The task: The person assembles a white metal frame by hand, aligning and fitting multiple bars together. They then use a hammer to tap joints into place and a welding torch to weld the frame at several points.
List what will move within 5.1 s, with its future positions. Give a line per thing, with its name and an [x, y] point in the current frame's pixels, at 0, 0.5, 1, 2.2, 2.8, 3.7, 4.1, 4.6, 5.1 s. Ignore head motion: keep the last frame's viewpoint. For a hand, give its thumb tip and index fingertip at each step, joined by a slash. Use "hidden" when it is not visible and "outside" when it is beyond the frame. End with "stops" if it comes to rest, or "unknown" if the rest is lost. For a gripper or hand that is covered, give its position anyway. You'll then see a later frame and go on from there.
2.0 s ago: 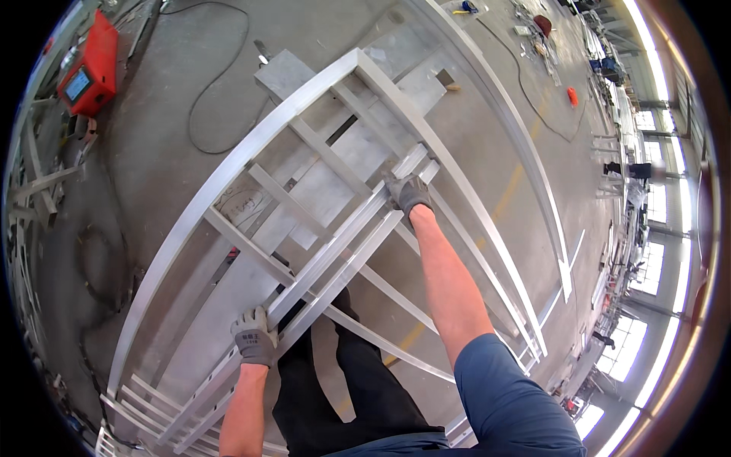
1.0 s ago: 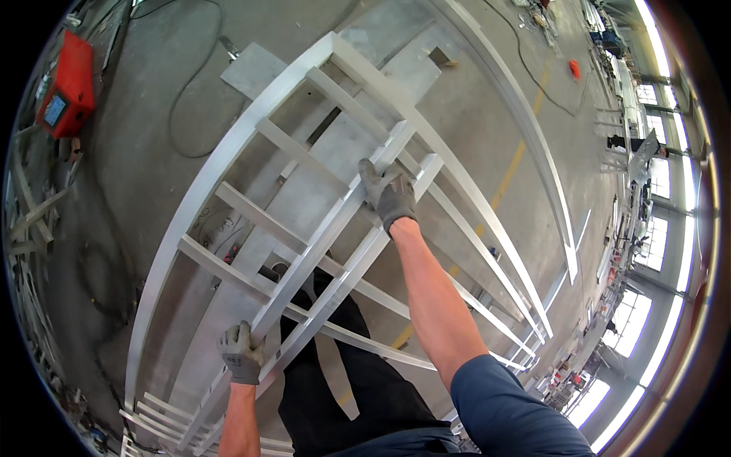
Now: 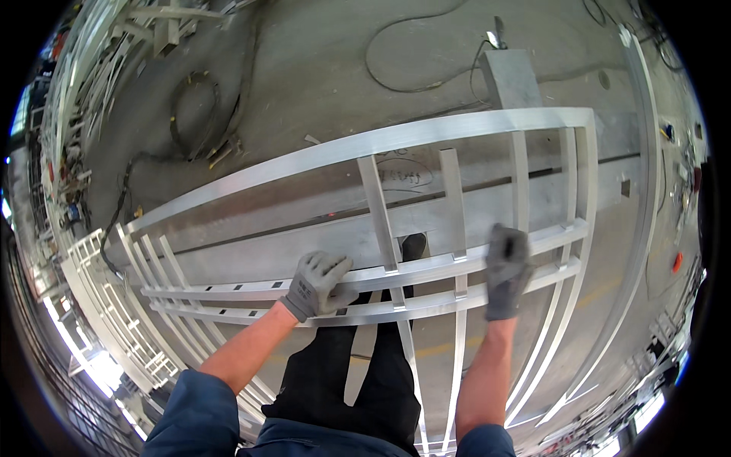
white metal outer frame: [274, 169] [257, 176] [272, 168] [279, 172] [285, 166] [289, 161] [290, 158] [298, 169] [279, 171]
slotted metal cross rail: [308, 286] [324, 285] [324, 285] [322, 289] [321, 288] [313, 282] [310, 282] [355, 284] [315, 273]
slotted metal cross rail: [308, 318] [308, 318] [308, 318] [331, 315] [330, 314] [343, 313] [347, 313] [358, 319] [323, 312]
left hand: [351, 290]/[347, 261] [342, 160]/[353, 121] [329, 165]/[342, 126] [330, 171]/[344, 131] [328, 172]/[341, 132] [313, 166]/[331, 128] [310, 165]/[329, 127] [368, 165]/[373, 146] [377, 171]/[378, 142]
right hand: [496, 232]/[497, 238] [370, 205]/[388, 169] [400, 206]/[426, 178] [524, 242]/[532, 251] [521, 243]/[524, 247] [522, 234]/[530, 248] [519, 238]/[525, 250] [554, 254]/[553, 249] [560, 238]/[571, 224]

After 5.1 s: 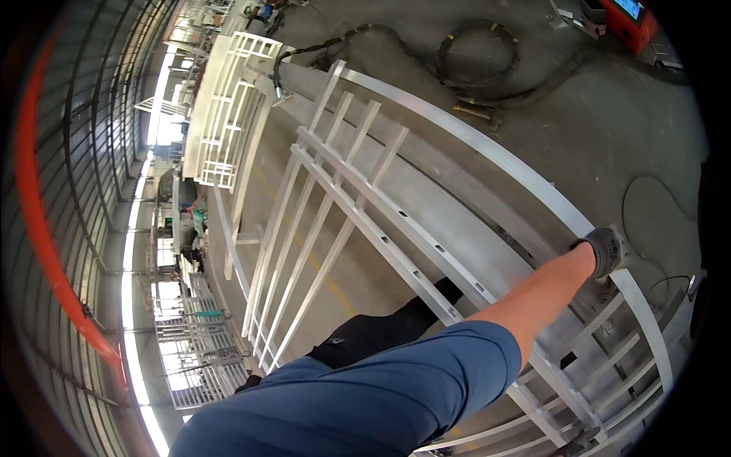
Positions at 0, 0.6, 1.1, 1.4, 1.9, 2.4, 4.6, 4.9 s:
white metal outer frame: [531, 181] [453, 125] [488, 156] [542, 168] [464, 99] [529, 143] stops
slotted metal cross rail: [457, 265] [418, 243] [439, 267] [469, 274] [402, 200] [402, 200] [394, 179] [401, 181]
slotted metal cross rail: [434, 299] [420, 241] stops
long square metal bar: [278, 217] [278, 217] [278, 217] [278, 217] [278, 217] [282, 202] stops
left hand: [603, 278]/[619, 261] [421, 109]/[438, 86] [456, 144]/[470, 115] [472, 139]/[471, 104] [286, 169]/[276, 160] [306, 174]/[295, 162] [302, 184]/[298, 172] [302, 186]/[301, 173]
right hand: [602, 418]/[610, 417] [426, 243]/[439, 225] [439, 269]/[440, 257] [459, 270]/[465, 253] [384, 73]/[389, 67] [342, 52]/[353, 45] [323, 139]/[327, 127] [330, 137]/[335, 125]

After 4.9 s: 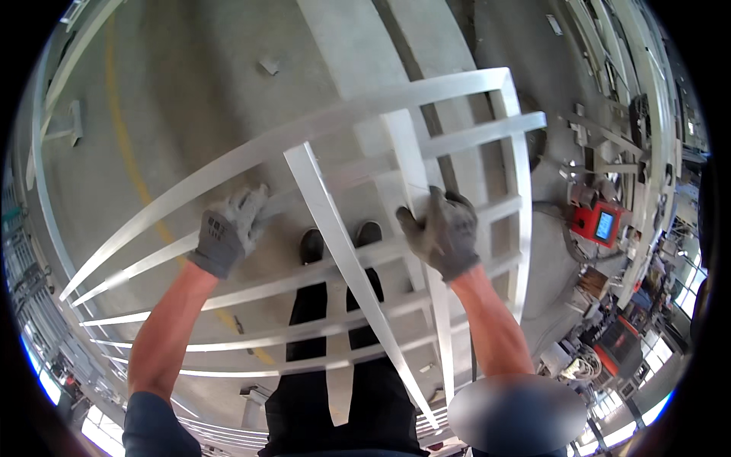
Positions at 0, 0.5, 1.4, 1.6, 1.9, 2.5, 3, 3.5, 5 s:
slotted metal cross rail: [442, 320] [445, 324] [449, 328] [449, 328] [449, 328] [449, 328] [449, 328] [449, 328] [440, 371]
slotted metal cross rail: [383, 331] [383, 331] [383, 331] [383, 331] [383, 331] [383, 331] [383, 331] [383, 331] [355, 340]
long square metal bar: [211, 234] [166, 264] [191, 288] stops
left hand: [260, 219]/[266, 190] [302, 192]/[293, 165] [262, 412]/[255, 401] [224, 393]/[219, 382] [165, 359]/[162, 346] [222, 412]/[217, 395] [253, 418]/[248, 398] [411, 417]/[430, 403] [444, 394]/[457, 389]
right hand: [404, 206]/[427, 195] [435, 199]/[449, 173] [397, 413]/[405, 400] [405, 429]/[405, 420] [322, 429]/[318, 427] [316, 434]/[314, 428] [327, 430]/[326, 424] [395, 435]/[393, 429] [428, 405]/[432, 401]

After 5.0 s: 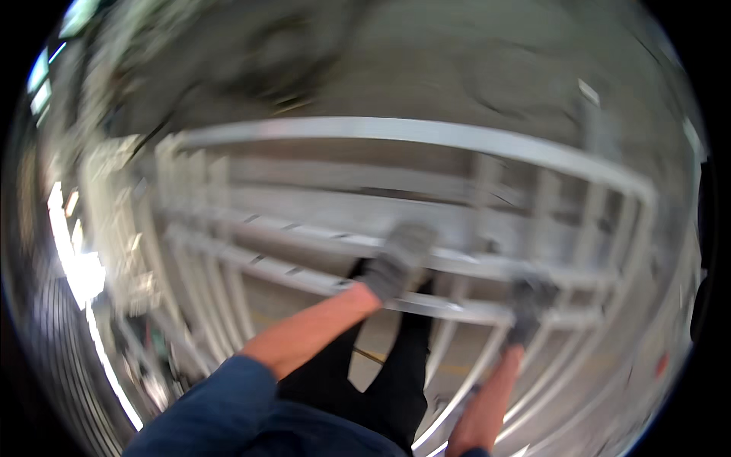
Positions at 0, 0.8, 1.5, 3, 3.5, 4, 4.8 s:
slotted metal cross rail: [365, 243] [282, 232] [173, 228] stops
slotted metal cross rail: [348, 288] [316, 256] [316, 256] [238, 240] [207, 256] stops
long square metal bar: [204, 311] [204, 311] [191, 287] [200, 278] [188, 270] stops
left hand: [427, 268]/[433, 242] [207, 289]/[191, 285] [192, 261]/[187, 260] [197, 223]/[197, 222] [194, 245]/[191, 242] [193, 254]/[189, 248] [178, 251]/[173, 247]
right hand: [531, 295]/[541, 282] [302, 208]/[309, 188] [170, 125]/[176, 115] unknown

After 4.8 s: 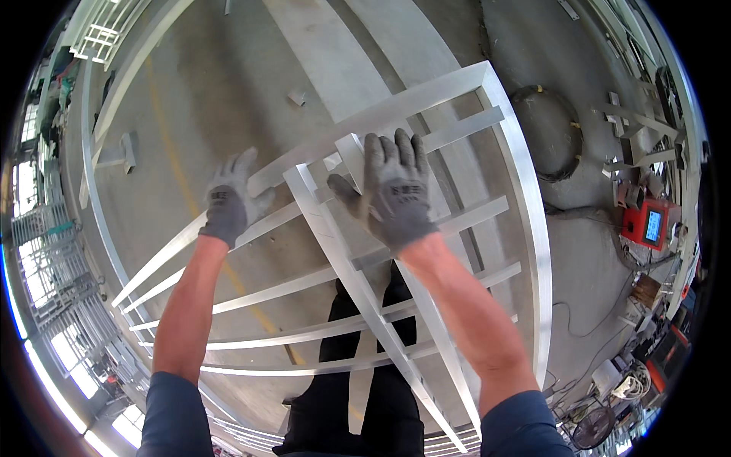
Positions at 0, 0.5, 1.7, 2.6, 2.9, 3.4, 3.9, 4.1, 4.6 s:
white metal outer frame: [543, 297] [534, 295] [541, 299] [537, 314] [538, 328] [539, 327] [534, 305] stops
slotted metal cross rail: [440, 337] [436, 322] [439, 333] [443, 319] [457, 347] [449, 342] [452, 319] [458, 327] [458, 304]
left hand: [265, 186]/[254, 158] [293, 178]/[280, 161] [285, 184]/[280, 159] [286, 182]/[281, 156] [289, 177]/[284, 151] [283, 176]/[279, 154] [283, 188]/[270, 149] [317, 284]/[304, 248] [267, 353]/[256, 332]
right hand: [345, 174]/[373, 142] [360, 167]/[384, 159] [385, 234]/[399, 201] [440, 220]/[464, 212] [417, 274]/[437, 264] [414, 275]/[432, 264] [425, 290]/[442, 281] [451, 388]/[460, 382] [428, 409]/[428, 400]

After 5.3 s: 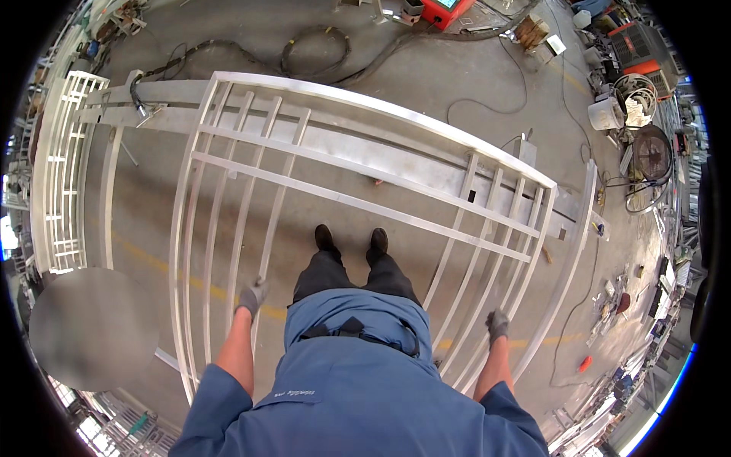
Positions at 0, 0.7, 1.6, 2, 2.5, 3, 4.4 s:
white metal outer frame: [394, 112] [394, 112] [381, 108] [371, 103] [357, 96] [327, 102] [327, 102]
slotted metal cross rail: [371, 173] [371, 173] [379, 207] [381, 214] [387, 213] [352, 241] [381, 174]
wooden-handled hammer: hidden hidden [322, 91] [322, 91] [322, 91] [320, 91] [231, 28]
left hand: [268, 283]/[262, 277] [307, 288]/[294, 283] [239, 133]/[238, 150] [238, 137]/[237, 153] [241, 137]/[238, 152] [236, 150]/[227, 168] [239, 134]/[233, 143]
right hand: [497, 307]/[488, 313] [494, 259]/[492, 263] [294, 85]/[304, 76] [290, 93]/[304, 89] [296, 93]/[311, 90] [332, 98]/[336, 98] [236, 25]/[232, 24]

